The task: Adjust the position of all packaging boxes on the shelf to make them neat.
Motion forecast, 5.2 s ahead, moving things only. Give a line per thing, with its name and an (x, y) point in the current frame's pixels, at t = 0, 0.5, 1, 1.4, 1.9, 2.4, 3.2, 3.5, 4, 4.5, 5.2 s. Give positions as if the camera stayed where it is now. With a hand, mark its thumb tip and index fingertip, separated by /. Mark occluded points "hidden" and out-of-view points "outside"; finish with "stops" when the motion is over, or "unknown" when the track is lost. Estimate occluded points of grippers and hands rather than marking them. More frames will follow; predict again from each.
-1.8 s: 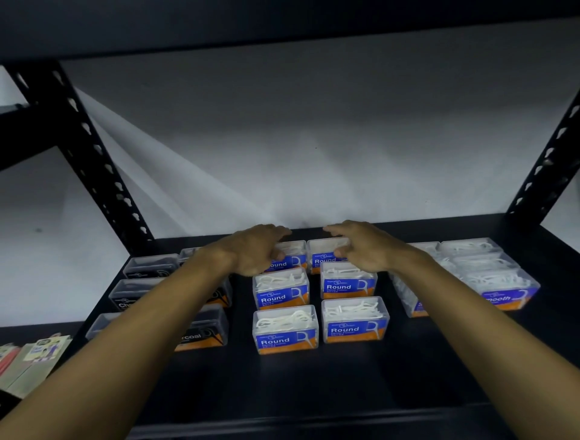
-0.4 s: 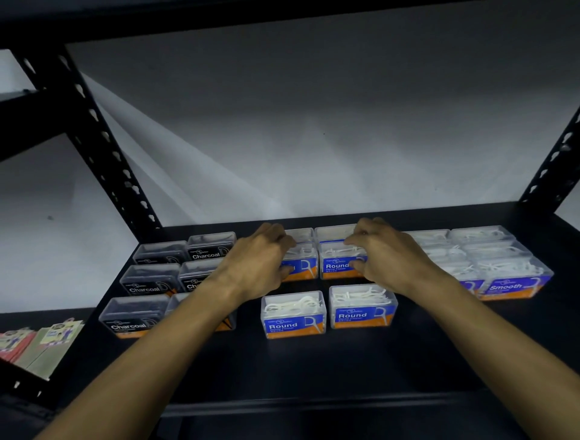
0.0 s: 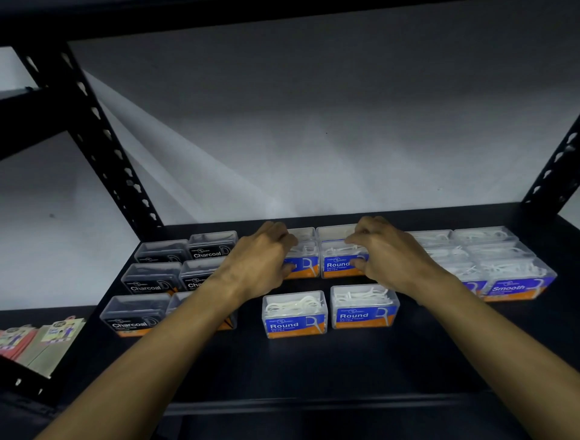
blue Round floss pick box: (295, 314) (295, 314) (295, 314) (295, 314) (300, 297) (303, 284) (303, 277) stops
blue Round floss pick box: (364, 306) (364, 306) (364, 306) (364, 306) (353, 299) (350, 288) (347, 275) stops
left hand: (299, 261)/(299, 232) (297, 262)/(298, 231) (295, 258)/(296, 228) (316, 320)/(301, 277) (286, 319)/(289, 280) (287, 316)/(287, 276) (289, 311)/(287, 272) (289, 309)/(287, 269) (291, 302)/(287, 257) (293, 285)/(261, 227) (298, 287)/(292, 252)
right hand: (344, 258)/(339, 231) (344, 258)/(340, 232) (347, 253)/(343, 227) (364, 301)/(366, 267) (360, 319)/(361, 279) (358, 310)/(358, 273) (354, 300)/(357, 261) (353, 299)/(356, 261) (351, 300)/(355, 257) (350, 285)/(376, 223) (350, 283)/(349, 241)

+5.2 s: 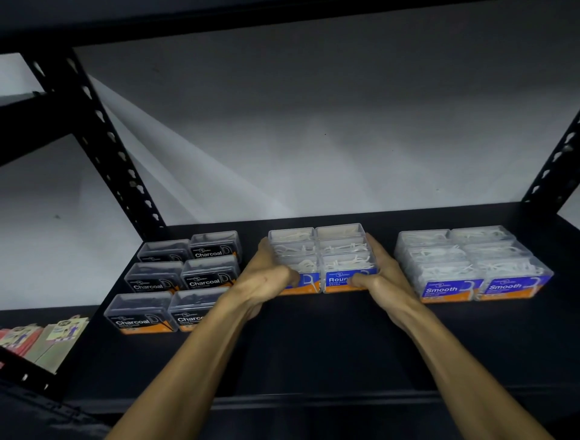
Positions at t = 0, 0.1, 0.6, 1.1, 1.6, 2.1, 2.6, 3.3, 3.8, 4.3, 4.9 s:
blue Round floss pick box: (298, 276) (299, 276) (298, 278) (298, 283) (299, 287) (300, 287) (284, 284) stops
blue Round floss pick box: (348, 273) (349, 273) (349, 275) (350, 281) (353, 284) (352, 284) (357, 281) stops
black Charcoal floss pick box: (215, 245) (215, 245) (215, 245) (215, 245) (215, 245) (215, 245) (215, 245) (215, 245) (204, 246) (198, 247) (177, 246)
left hand: (297, 286)/(291, 251) (299, 286)/(289, 248) (300, 290)/(287, 251) (298, 295)/(289, 254) (301, 298)/(288, 257) (299, 297)/(288, 256) (295, 297)/(269, 241) (195, 226)/(192, 209) (155, 247)/(171, 244) (156, 245)/(172, 242) (156, 240)/(171, 221)
right hand: (349, 282)/(347, 240) (348, 282)/(348, 240) (348, 285)/(346, 243) (350, 291)/(349, 245) (353, 293)/(355, 249) (351, 294)/(354, 249) (348, 293)/(373, 235) (264, 235)/(262, 204) (213, 241)/(215, 221) (220, 249)/(217, 228) (218, 244)/(215, 218)

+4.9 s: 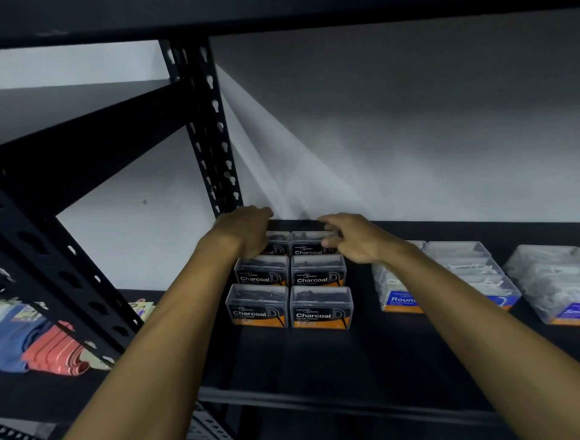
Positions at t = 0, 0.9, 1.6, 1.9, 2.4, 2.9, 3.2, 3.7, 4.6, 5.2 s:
black Charcoal floss pick box: (263, 271) (272, 267) (271, 265) (272, 264) (272, 264) (272, 264) (273, 263) (274, 263) (265, 254) (265, 254)
black Charcoal floss pick box: (318, 271) (311, 271) (311, 270) (311, 269) (311, 268) (310, 266) (309, 264) (309, 263) (313, 258) (313, 258)
black Charcoal floss pick box: (257, 306) (257, 306) (257, 306) (257, 306) (257, 306) (257, 306) (257, 306) (257, 306) (269, 288) (269, 279)
black Charcoal floss pick box: (321, 308) (321, 308) (321, 308) (321, 308) (321, 308) (321, 308) (321, 308) (321, 308) (313, 299) (310, 288)
left hand: (263, 233)/(271, 215) (261, 261)/(267, 239) (258, 258)/(265, 236) (258, 257)/(265, 235) (259, 257)/(264, 234) (263, 258)/(263, 234) (264, 259)/(263, 234) (260, 248)/(265, 229) (255, 304)/(259, 271) (254, 296)/(257, 267)
right hand: (324, 242)/(316, 215) (316, 273)/(310, 244) (315, 272)/(311, 243) (316, 271)/(312, 243) (318, 269)/(315, 242) (317, 265)/(318, 243) (316, 263)/(317, 241) (314, 260)/(314, 233) (331, 318)/(328, 286) (326, 306)/(327, 273)

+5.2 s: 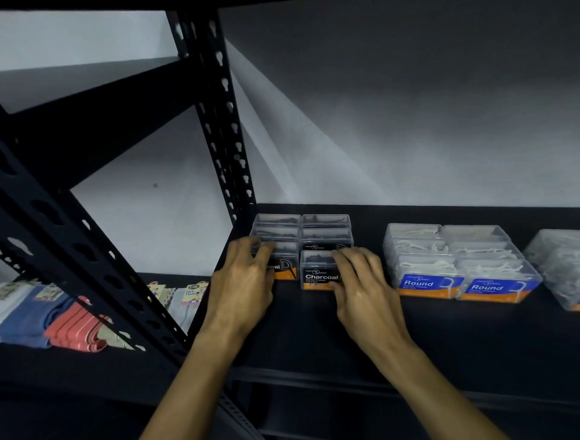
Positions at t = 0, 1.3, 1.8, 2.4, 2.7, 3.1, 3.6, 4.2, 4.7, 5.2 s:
left hand: (265, 278)/(268, 249) (272, 282)/(269, 231) (276, 267)/(240, 207) (271, 274)/(277, 236) (274, 272)/(274, 227) (273, 274)/(273, 229) (272, 279)/(274, 235) (273, 282)/(271, 236) (273, 281)/(264, 235) (272, 281)/(254, 230)
right hand: (337, 288)/(339, 256) (333, 281)/(337, 251) (323, 270)/(366, 217) (322, 271)/(340, 222) (321, 272)/(327, 224) (321, 271)/(331, 223) (323, 276)/(331, 227) (322, 279)/(333, 230) (323, 279)/(343, 225) (321, 280)/(352, 225)

